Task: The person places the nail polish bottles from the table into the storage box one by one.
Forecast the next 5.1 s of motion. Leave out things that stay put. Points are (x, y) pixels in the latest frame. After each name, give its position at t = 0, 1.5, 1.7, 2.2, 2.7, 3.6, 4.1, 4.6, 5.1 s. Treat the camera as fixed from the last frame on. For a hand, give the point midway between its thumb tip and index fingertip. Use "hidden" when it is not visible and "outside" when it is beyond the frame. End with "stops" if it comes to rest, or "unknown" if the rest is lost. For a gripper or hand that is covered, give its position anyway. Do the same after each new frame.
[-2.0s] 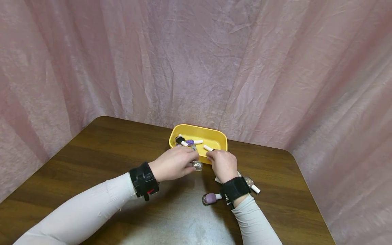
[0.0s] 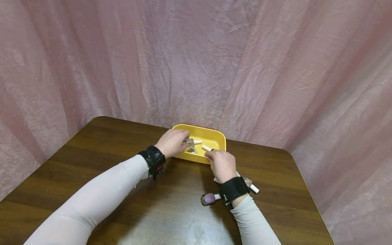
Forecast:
left hand: (187, 143) (183, 146) (183, 146) (185, 146) (186, 144) (188, 147) (189, 153) stops

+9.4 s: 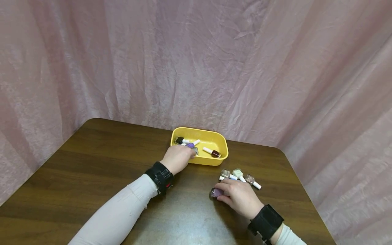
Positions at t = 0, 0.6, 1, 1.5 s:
mauve nail polish bottle: (217, 193) (223, 166) (222, 159) (216, 149)
right hand: (214, 192) (219, 168) (217, 161) (212, 152)

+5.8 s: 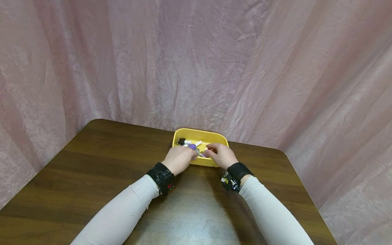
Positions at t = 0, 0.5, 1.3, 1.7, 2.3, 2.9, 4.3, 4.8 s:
right hand: (204, 149) (207, 151) (216, 159) (221, 164) (226, 172) (227, 177) (231, 183) (232, 185)

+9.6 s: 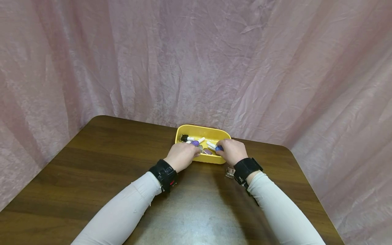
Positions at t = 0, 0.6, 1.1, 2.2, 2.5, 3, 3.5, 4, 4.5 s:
right hand: (214, 150) (214, 151) (214, 151) (214, 150) (214, 148) (219, 148) (228, 153) (238, 160) (244, 169)

